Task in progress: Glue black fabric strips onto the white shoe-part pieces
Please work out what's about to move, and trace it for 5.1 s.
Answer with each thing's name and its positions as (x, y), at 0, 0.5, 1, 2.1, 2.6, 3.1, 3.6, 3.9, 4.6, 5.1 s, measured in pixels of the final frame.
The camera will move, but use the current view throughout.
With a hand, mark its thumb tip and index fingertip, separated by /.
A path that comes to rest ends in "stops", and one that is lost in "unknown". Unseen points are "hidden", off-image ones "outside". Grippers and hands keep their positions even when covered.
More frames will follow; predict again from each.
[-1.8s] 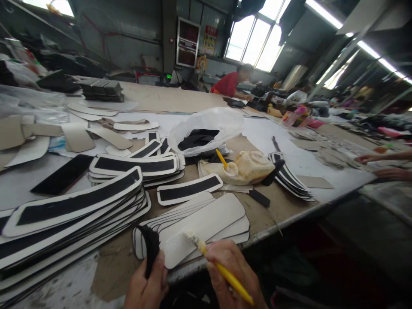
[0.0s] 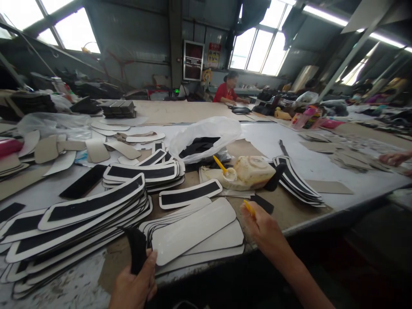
yellow-handled glue brush: (250, 211) (268, 234) (250, 234) (202, 256) (207, 260) (210, 269) (218, 250) (237, 239) (176, 217) (161, 216)
bundle of black fabric strips: (136, 250) (135, 254) (134, 243) (172, 265) (165, 270) (171, 266) (178, 262) (164, 259) (128, 235) (133, 231)
white shoe-part piece: (194, 231) (201, 236) (195, 230) (184, 222) stops
black fabric strip: hidden hidden hidden hidden hidden hidden (196, 263) (200, 262) (181, 235) (181, 232)
left hand: (159, 250)/(152, 254) (158, 250)/(153, 257) (156, 239)/(150, 248) (184, 274)/outside (179, 262)/(188, 286) (184, 259)/(190, 265) (194, 268)/(198, 255) (179, 261)/(183, 260) (146, 230)/(140, 235) (144, 232)/(142, 233)
right hand: (244, 209)/(243, 214) (247, 227)/(251, 237) (234, 227)/(236, 233) (176, 266)/(190, 275) (184, 253)/(190, 260) (186, 249)/(195, 252) (200, 226)/(209, 232) (220, 210)/(226, 217) (171, 228)/(178, 227) (158, 224)/(162, 222)

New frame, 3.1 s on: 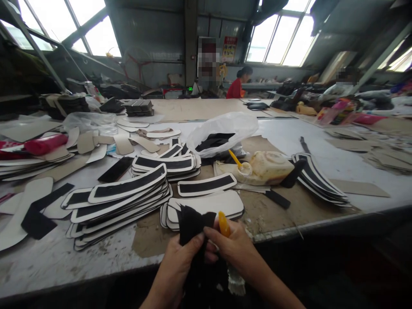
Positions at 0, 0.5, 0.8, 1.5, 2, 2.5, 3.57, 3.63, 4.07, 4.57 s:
yellow-handled glue brush: (227, 240) (235, 227) (253, 219) (196, 198) (181, 200) (179, 201) (230, 194) stops
bundle of black fabric strips: (193, 236) (199, 234) (186, 231) (155, 211) (159, 210) stops
black fabric strip: hidden (215, 235) (219, 235) (201, 213) (199, 214) stops
left hand: (205, 231)/(209, 238) (213, 239)/(216, 231) (200, 234)/(202, 235) (170, 208)/(164, 213) (168, 211)/(165, 212) (168, 208)/(166, 212) (171, 209)/(165, 217) (171, 210)/(165, 217) (173, 210)/(165, 220) (173, 212)/(166, 217)
right hand: (207, 223)/(214, 228) (219, 205)/(226, 213) (237, 193)/(242, 201) (193, 207)/(198, 207) (179, 206)/(181, 206) (175, 206)/(178, 207) (223, 198)/(229, 198) (223, 199)/(229, 198) stops

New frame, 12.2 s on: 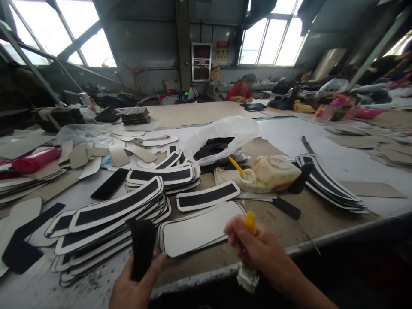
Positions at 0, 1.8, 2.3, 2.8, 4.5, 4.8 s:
yellow-handled glue brush: (249, 245) (256, 168) (269, 163) hidden (255, 219) (242, 236)
bundle of black fabric strips: (142, 249) hidden hidden (154, 241) hidden (154, 243)
right hand: (234, 221)/(225, 238) (250, 170)/(250, 171) (260, 162)/(262, 167) unknown

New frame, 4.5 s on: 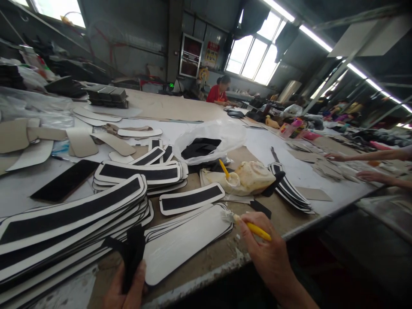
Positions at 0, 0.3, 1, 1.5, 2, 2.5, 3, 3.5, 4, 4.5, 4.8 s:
yellow-handled glue brush: (248, 226) (238, 244) (197, 245) (198, 273) (220, 292) (234, 241) (287, 233) (201, 237) (160, 243) (152, 250) (179, 241)
bundle of black fabric strips: hidden (131, 258) (134, 257) (111, 282) (177, 306) (178, 277) (105, 294) (136, 252) (130, 255) (131, 256) (133, 253)
black fabric strip: hidden hidden hidden hidden outside (200, 255) (256, 226) (212, 265) (194, 252) (191, 252) (187, 250)
right hand: (245, 223)/(242, 223) (236, 244)/(227, 241) (201, 236)/(202, 243) (175, 255)/(176, 266) (186, 299)/(194, 297) (215, 214)/(219, 221) (266, 217)/(270, 227) (196, 244)/(201, 250) (159, 260)/(162, 253) (155, 262)/(159, 252) (186, 249)/(186, 244)

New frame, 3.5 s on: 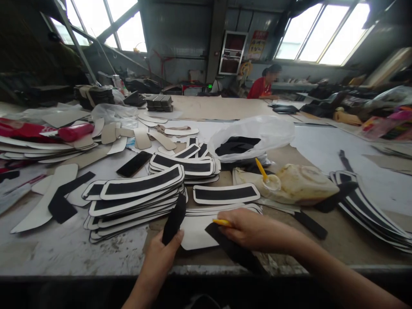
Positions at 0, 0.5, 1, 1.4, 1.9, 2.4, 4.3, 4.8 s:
yellow-handled glue brush: (228, 224) (192, 221) (186, 225) (208, 224) (261, 216) (255, 214) (279, 215) (269, 217)
black fabric strip: (237, 250) (221, 237) (218, 237) (215, 234) (217, 228) stops
right hand: (223, 228)/(227, 235) (191, 233)/(193, 230) (188, 234)/(191, 229) (214, 232)/(213, 229) (252, 219)/(258, 223) (248, 217)/(254, 219) (269, 211)/(269, 218) (259, 214)/(258, 210)

